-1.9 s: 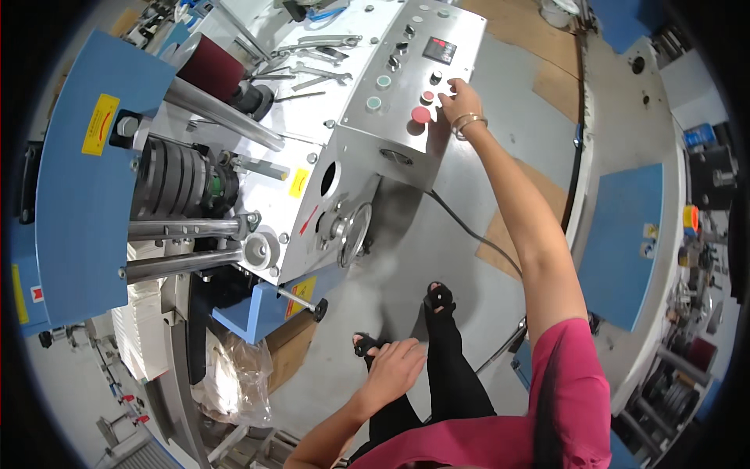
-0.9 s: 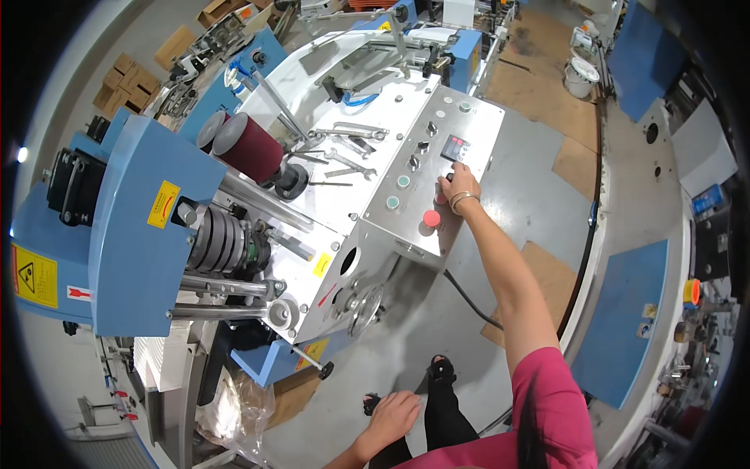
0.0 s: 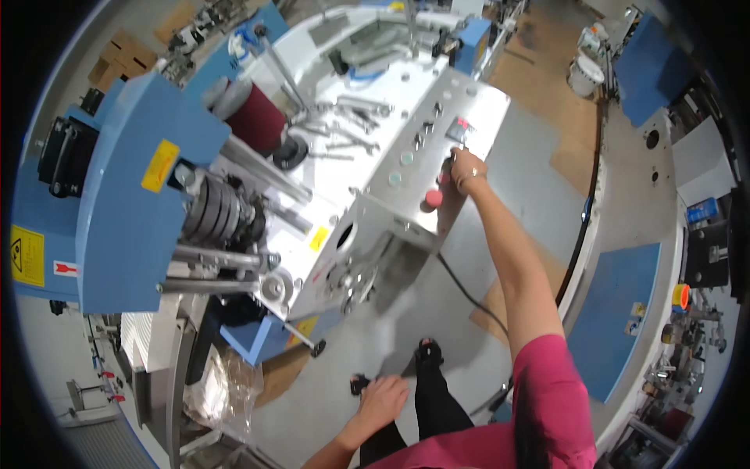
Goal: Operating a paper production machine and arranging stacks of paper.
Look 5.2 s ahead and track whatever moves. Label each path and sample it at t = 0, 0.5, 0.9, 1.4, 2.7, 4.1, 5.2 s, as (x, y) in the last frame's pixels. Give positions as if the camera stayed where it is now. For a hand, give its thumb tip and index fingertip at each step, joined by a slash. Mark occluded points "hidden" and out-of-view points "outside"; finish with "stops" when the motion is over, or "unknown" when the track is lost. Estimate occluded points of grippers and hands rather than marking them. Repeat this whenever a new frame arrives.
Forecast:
crumpled white paper strip: hidden hidden (167, 292) (167, 292) (165, 289) (196, 332) (240, 385)
left hand: (406, 393)/(404, 386) (413, 397)/(411, 390) (405, 401)/(403, 394) (332, 412)/(330, 406) (167, 287)/(157, 278) (191, 340)/(190, 329) (264, 433)/(262, 413)
right hand: (453, 159)/(451, 153) (457, 184)/(444, 173) (462, 176)/(447, 165) (435, 217)/(440, 210) (166, 284)/(176, 281) (211, 309)/(209, 276) (207, 339)/(210, 301)

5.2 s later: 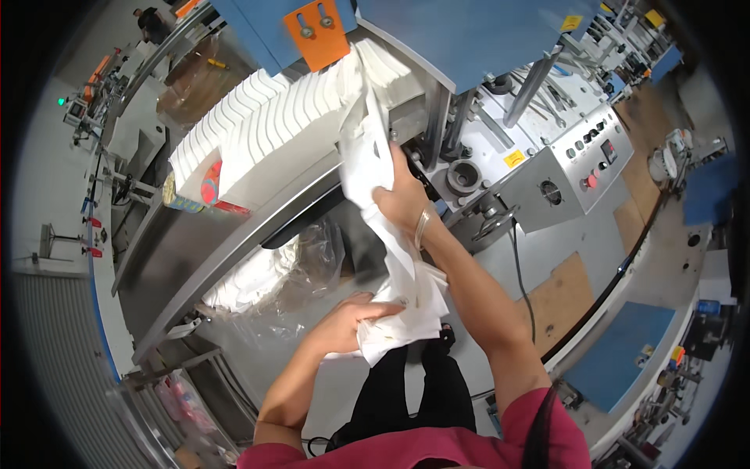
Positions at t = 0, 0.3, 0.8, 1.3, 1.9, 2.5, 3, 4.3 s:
crumpled white paper strip: (396, 264) (403, 271) (397, 200) (408, 200) (393, 192) (387, 208) (369, 261) (337, 238)
left hand: (383, 340)/(399, 311) (372, 311)/(376, 256) (371, 224)/(386, 182) (371, 226)/(381, 188) (350, 217)/(369, 154) (343, 254)/(347, 204) (316, 313)/(338, 290) (388, 137)/(400, 123)
right hand: (380, 187)/(400, 150) (441, 234)/(435, 213) (387, 136)/(371, 109) (369, 95)/(372, 82) (406, 124)/(407, 121) (427, 123)/(409, 122) (396, 132)/(392, 139) (390, 136)/(396, 135)

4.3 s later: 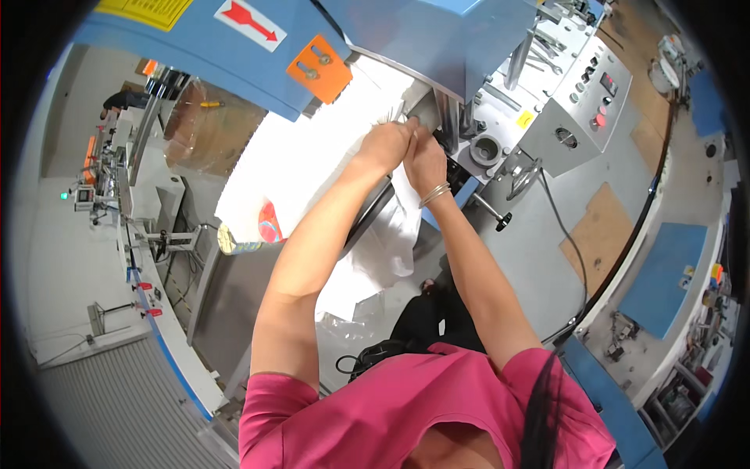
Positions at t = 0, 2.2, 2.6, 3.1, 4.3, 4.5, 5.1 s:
crumpled white paper strip: (390, 232) (383, 239) (393, 235) (392, 248) (364, 256) (363, 263) (312, 287)
left hand: (409, 135)/(415, 119) (406, 125)/(408, 118) (407, 127)/(407, 124) (394, 97)/(373, 87) (364, 282)/(344, 274) (361, 281)/(343, 264) (281, 262)/(276, 259)
right hand: (411, 134)/(415, 130) (422, 136)/(415, 140) (427, 134)/(420, 138) (452, 168)/(444, 174) (359, 283)/(371, 271) (340, 300)/(344, 288) (329, 295)/(348, 266)

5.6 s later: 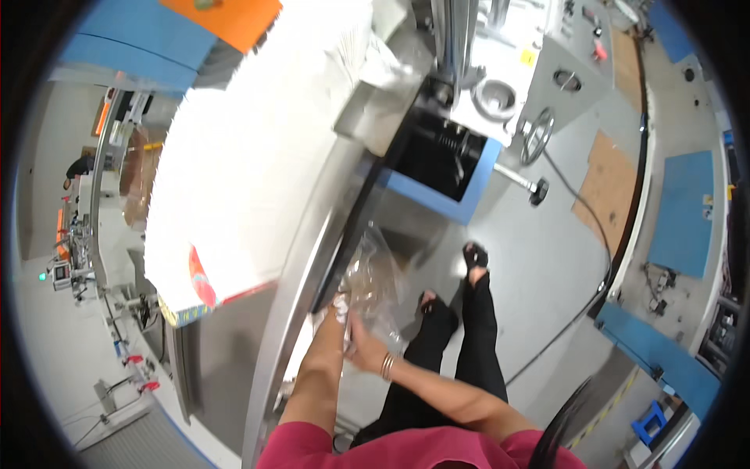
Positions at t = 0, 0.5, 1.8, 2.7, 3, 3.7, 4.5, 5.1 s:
crumpled white paper strip: (342, 312) (339, 310) (330, 328) hidden hidden hidden hidden hidden
left hand: (355, 273)/(344, 264) (346, 304)/(326, 296) (355, 299)/(326, 305) (544, 301)/(540, 305) (549, 300)/(546, 303) (555, 304)/(549, 308) (558, 298)/(554, 300) (560, 293)/(556, 295)
right hand: (352, 346)/(360, 302) (345, 306)/(354, 285) (609, 158)/(605, 157) (606, 52)/(600, 45) (619, 70)/(615, 67) (621, 72)/(612, 62) (582, 44)/(585, 38) (579, 47)/(581, 40)

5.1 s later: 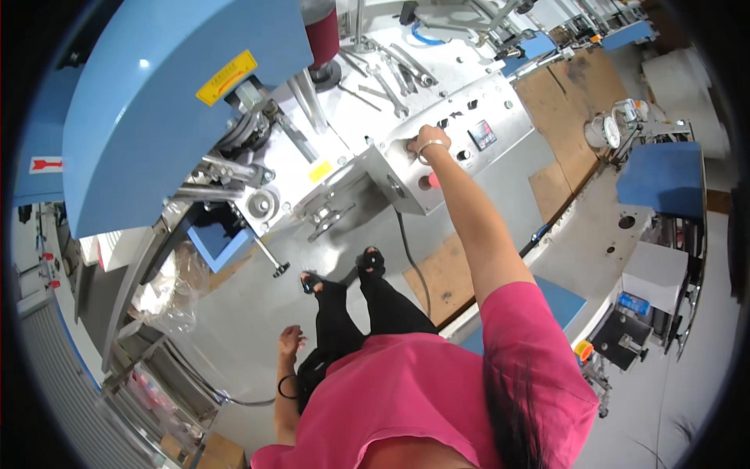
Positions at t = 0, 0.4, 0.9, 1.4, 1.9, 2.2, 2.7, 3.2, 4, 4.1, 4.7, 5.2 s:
left hand: (296, 328)/(299, 327) (307, 329)/(307, 328) (307, 322)/(305, 328) (315, 307)/(316, 309) (368, 268)/(363, 265) (400, 287)/(396, 287) (394, 295)/(390, 295) (373, 313)/(367, 315) (379, 307)/(374, 307) stops
right hand: (408, 147)/(422, 140) (409, 147)/(419, 140) (448, 142)/(449, 142) (453, 165)/(456, 150) (458, 162)/(458, 152) (458, 163)/(461, 156) (453, 164)/(459, 158) (459, 166)/(462, 151) stops

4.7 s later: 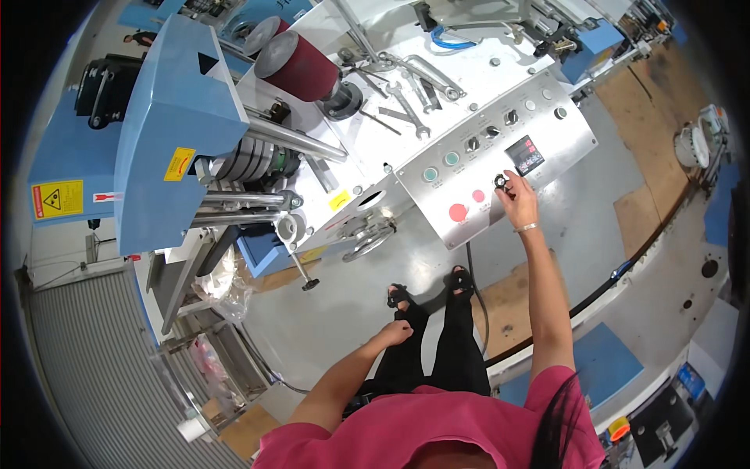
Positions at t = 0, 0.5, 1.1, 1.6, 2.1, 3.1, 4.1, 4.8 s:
left hand: (412, 331)/(408, 331) (416, 328)/(411, 328) (411, 359)/(402, 339) (415, 367)/(401, 338) (420, 367)/(405, 339) (420, 366)/(404, 340) (418, 362)/(406, 336) (420, 315)/(413, 312)
right hand: (500, 192)/(505, 173) (502, 193)/(506, 175) (501, 193)/(509, 170) (503, 198)/(508, 175) (503, 191)/(507, 175) (499, 188)/(509, 185) (511, 223)/(519, 217) (473, 296)/(474, 291)

